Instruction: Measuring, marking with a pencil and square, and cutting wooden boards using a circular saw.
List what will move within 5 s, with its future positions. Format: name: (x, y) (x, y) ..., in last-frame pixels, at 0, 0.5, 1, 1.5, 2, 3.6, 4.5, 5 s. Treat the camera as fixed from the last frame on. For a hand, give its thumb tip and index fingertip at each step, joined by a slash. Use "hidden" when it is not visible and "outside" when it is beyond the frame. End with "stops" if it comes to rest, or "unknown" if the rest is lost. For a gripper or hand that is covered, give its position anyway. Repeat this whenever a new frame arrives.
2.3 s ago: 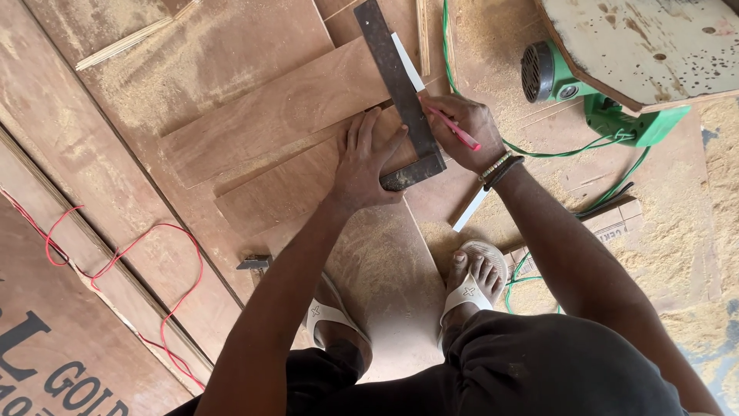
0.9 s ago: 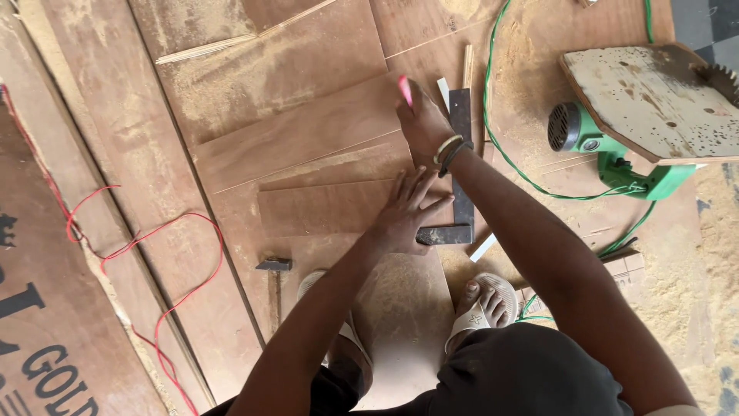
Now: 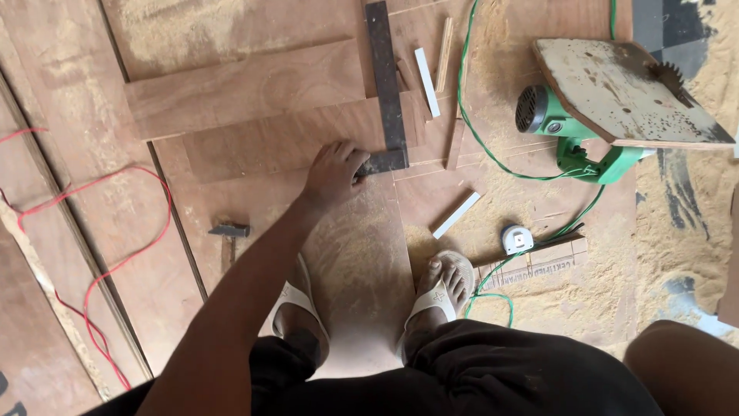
black metal try square: (388, 98) (389, 92) (381, 94) (385, 97) (386, 96) hidden (398, 124) (399, 123)
green circular saw: (606, 113) (606, 113) (601, 114) (534, 117) (471, 174) (461, 159) stops
left hand: (364, 181)/(364, 152) (377, 186)/(380, 110) (375, 186)/(376, 113) (376, 185)/(380, 136) (378, 180)/(383, 148) unknown

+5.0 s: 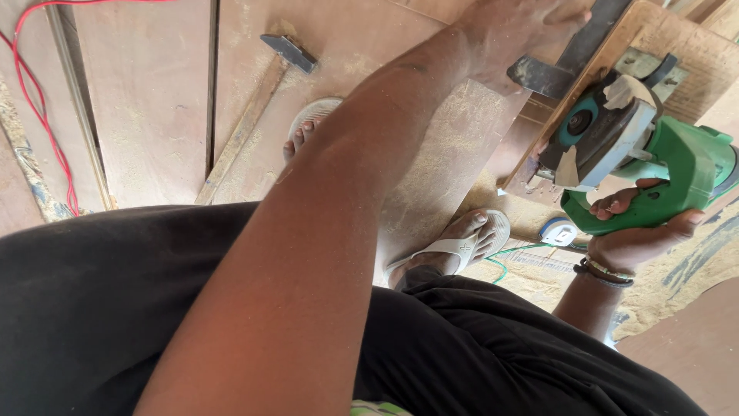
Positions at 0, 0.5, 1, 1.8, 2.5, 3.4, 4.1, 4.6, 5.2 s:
black metal try square: (585, 44) (588, 39) (591, 33) (600, 3) outside outside stops
green circular saw: (641, 141) (643, 139) (653, 130) (717, 41) outside (731, 227) stops
bunch of wood offcut strips: (718, 28) (718, 28) (718, 28) (718, 28) (718, 28) (702, 64) (685, 68) (629, 115) (634, 129)
white-faced wood strip: (519, 186) (519, 186) (519, 186) (519, 186) (519, 186) (632, 126) (702, 57) (715, 90) (715, 90)
left hand: (505, 100)/(588, 12) (505, 92)/(586, 15) (505, 97)/(584, 22) (504, 111)/(574, 25) (514, 105)/(583, 15) (635, 109)/(597, 37) (676, 77)/(598, 42) (582, 123)/(566, 114) (600, 143)/(597, 125)
right hand: (699, 237)/(638, 196) (702, 230)/(641, 190) (713, 219)/(649, 180) outside/(734, 78) (691, 256)/(696, 246) (582, 142)/(611, 135) (615, 105)/(653, 82) (580, 143)/(617, 136) (563, 147)/(570, 133)

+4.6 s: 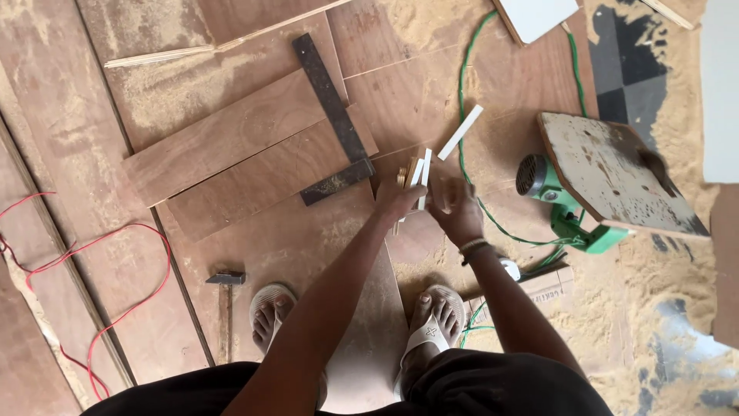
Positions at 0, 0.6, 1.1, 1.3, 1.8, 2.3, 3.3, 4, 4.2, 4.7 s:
black metal try square: (335, 111) (335, 111) (335, 111) (335, 111) (335, 111) (335, 111) (339, 103) (434, 133) (416, 125) (416, 125)
darker plywood board: (271, 173) (271, 173) (271, 173) (271, 173) (271, 173) (271, 173) (271, 173) (271, 173) (271, 173) (242, 146)
bunch of wood offcut strips: (413, 179) (398, 189) (205, 177) (161, 221) (246, 212) (222, 205) (158, 234) (162, 217) (160, 217) (113, 204)
white-faced wood strip: (461, 132) (461, 132) (461, 124) (440, 164) (231, 203) hidden hidden hidden hidden hidden
left hand: (422, 191)/(415, 191) (414, 202)/(410, 193) (206, 204)/(194, 170) (184, 224)/(177, 216) (280, 211)/(283, 207) (234, 206)/(232, 183) (193, 230)/(179, 230) (194, 222)/(174, 224) (192, 221)/(172, 221) (150, 207)/(130, 206)
right hand: (432, 202)/(451, 183) (418, 213)/(415, 202) (453, 144)/(485, 121) (457, 174)/(457, 158) (278, 211)/(273, 201) (218, 235)/(223, 179) (348, 153)/(380, 116) (434, 172)/(443, 166) (408, 133)/(426, 123) (334, 126)/(348, 96)

